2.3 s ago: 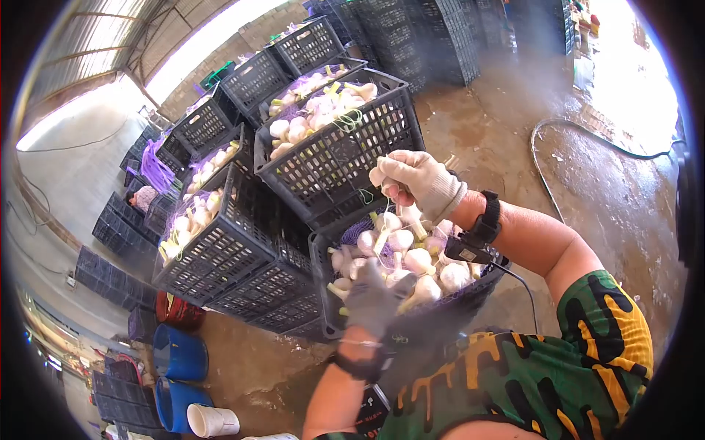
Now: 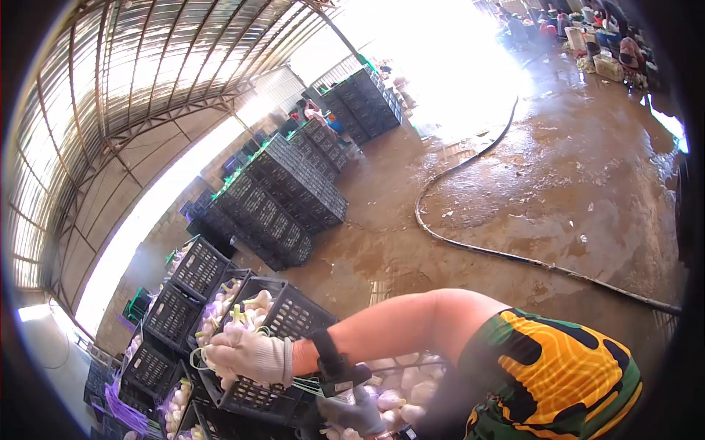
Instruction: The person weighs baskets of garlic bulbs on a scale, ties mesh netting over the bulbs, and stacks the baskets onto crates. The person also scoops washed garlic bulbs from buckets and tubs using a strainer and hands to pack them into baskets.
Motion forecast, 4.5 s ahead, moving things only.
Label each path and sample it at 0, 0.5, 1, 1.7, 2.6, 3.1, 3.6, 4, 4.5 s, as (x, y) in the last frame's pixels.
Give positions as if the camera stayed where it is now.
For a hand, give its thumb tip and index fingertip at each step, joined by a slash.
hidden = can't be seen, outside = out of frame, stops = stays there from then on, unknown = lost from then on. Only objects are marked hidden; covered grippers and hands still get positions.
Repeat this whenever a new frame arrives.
green drawstring of purple mesh net: (303, 385) (300, 385) (389, 388) hidden (408, 436) (317, 403) (344, 364) hidden hidden
left hand: (346, 393)/(347, 392) (346, 397)/(356, 408) (344, 377)/(350, 390) (388, 370)/(389, 378) (396, 375)/(397, 377) (389, 381)/(388, 380) (356, 396)/(365, 391) (364, 403)/(365, 401) outside
right hand: (207, 356)/(208, 365) (237, 364)/(221, 354) (426, 412)/(424, 412) outside (398, 417)/(390, 417) (336, 394)/(347, 393) (338, 362)/(336, 358) (377, 385)/(369, 391) (374, 432)/(364, 433)

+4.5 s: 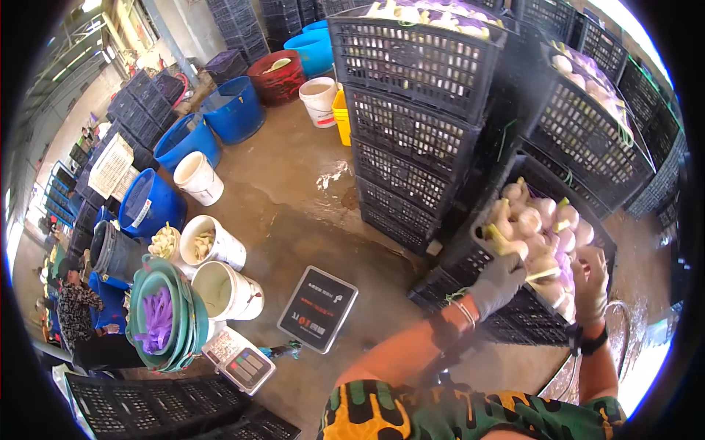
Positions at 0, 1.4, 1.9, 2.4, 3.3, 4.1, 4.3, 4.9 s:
purple plastic basket with mesh liner: (226, 64) (226, 64) (226, 64) (226, 64) (226, 64) (224, 60) (234, 56) (288, 67)
left hand: (524, 268)/(516, 275) (251, 287)/(249, 290) (194, 199)/(194, 201) (207, 141)/(207, 143) (216, 94)/(213, 99) (218, 72)/(216, 77) (224, 59)/(224, 64) (265, 56)/(269, 54)
right hand: (577, 263)/(579, 252) (262, 75)/(261, 82) (319, 107)/(324, 111) (277, 68)/(276, 70) (229, 49)/(231, 53) (232, 53)/(234, 56) (243, 51)/(244, 54) (267, 67)/(262, 73)

